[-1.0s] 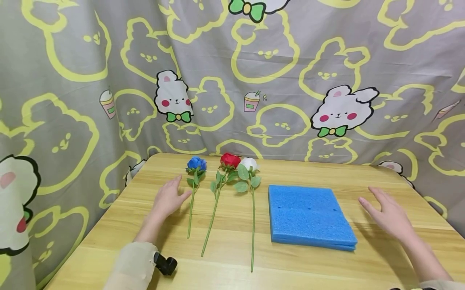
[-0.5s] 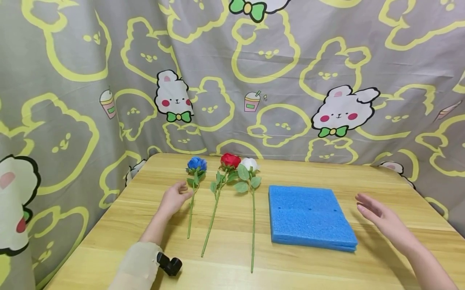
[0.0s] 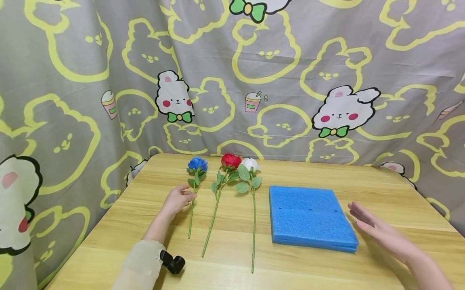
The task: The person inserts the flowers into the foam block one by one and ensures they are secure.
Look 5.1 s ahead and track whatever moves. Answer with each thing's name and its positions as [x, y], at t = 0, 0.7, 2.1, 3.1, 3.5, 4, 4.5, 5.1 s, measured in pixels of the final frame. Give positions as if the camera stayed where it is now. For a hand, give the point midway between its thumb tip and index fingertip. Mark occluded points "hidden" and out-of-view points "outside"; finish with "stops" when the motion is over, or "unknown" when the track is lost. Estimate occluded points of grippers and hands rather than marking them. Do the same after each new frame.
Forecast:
blue artificial rose: [195, 191] [195, 190] [195, 188] [203, 173] [212, 174] [231, 171] [251, 162] [280, 155]
left hand: [191, 192] [192, 195] [194, 197] [203, 182] [212, 182] [231, 180] [253, 176] [282, 175]
right hand: [358, 214] [352, 220] [352, 229] stops

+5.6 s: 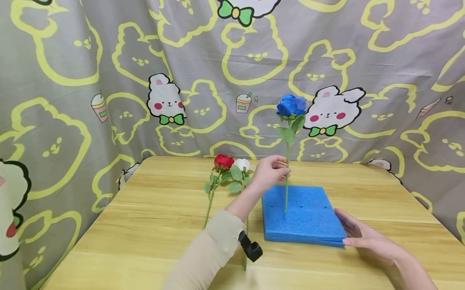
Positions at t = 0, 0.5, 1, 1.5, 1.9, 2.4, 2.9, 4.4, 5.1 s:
blue artificial rose: [288, 147] [309, 145] [325, 149] [335, 154] [338, 158] [342, 160] [341, 161] [341, 167] [340, 168]
left hand: [291, 166] [312, 168] [325, 171] [335, 176] [338, 177] [340, 179] [339, 181] [337, 188] [336, 189]

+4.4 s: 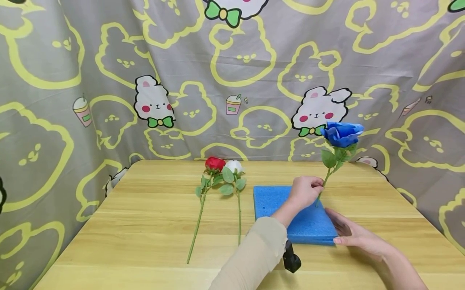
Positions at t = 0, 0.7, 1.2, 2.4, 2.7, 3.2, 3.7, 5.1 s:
left hand: [327, 188] [326, 188] [323, 184] [261, 173] [245, 173] [212, 177] [197, 194] [202, 207]

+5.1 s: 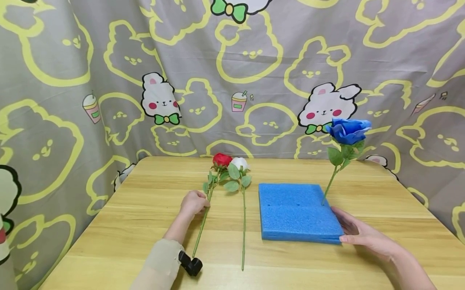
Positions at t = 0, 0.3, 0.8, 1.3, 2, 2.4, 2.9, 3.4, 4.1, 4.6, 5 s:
red artificial rose: [209, 198] [210, 198] [211, 198] [209, 193] [211, 180] [217, 174] [226, 170] [246, 163] [269, 154] [280, 143] [288, 140]
left hand: [207, 204] [209, 204] [211, 204] [207, 201] [212, 191] [218, 187] [227, 185] [247, 182] [270, 174] [281, 166] [289, 163]

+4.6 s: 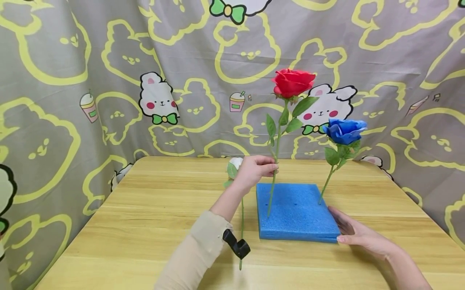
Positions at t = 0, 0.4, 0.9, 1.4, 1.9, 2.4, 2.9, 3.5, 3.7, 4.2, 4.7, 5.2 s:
red artificial rose: [278, 143] [286, 140] [298, 143] [301, 142] [304, 144] [304, 149] [309, 152] [307, 153] [307, 153] [303, 152] [306, 153] [308, 153]
left hand: [278, 165] [287, 162] [300, 164] [303, 161] [305, 163] [305, 170] [308, 174] stops

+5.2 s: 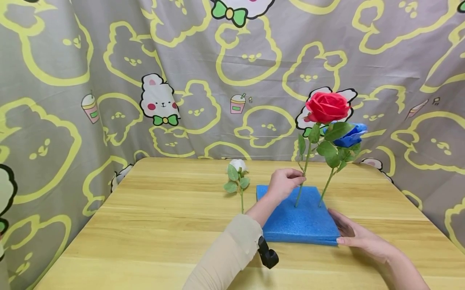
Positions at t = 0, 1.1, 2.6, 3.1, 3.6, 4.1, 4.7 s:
white artificial rose: [242, 201] [242, 201] [242, 201] [243, 201] [243, 201] [242, 201] [239, 189]
left hand: [307, 178] [266, 174] [241, 203] [243, 204] [245, 206] [245, 208] [240, 195]

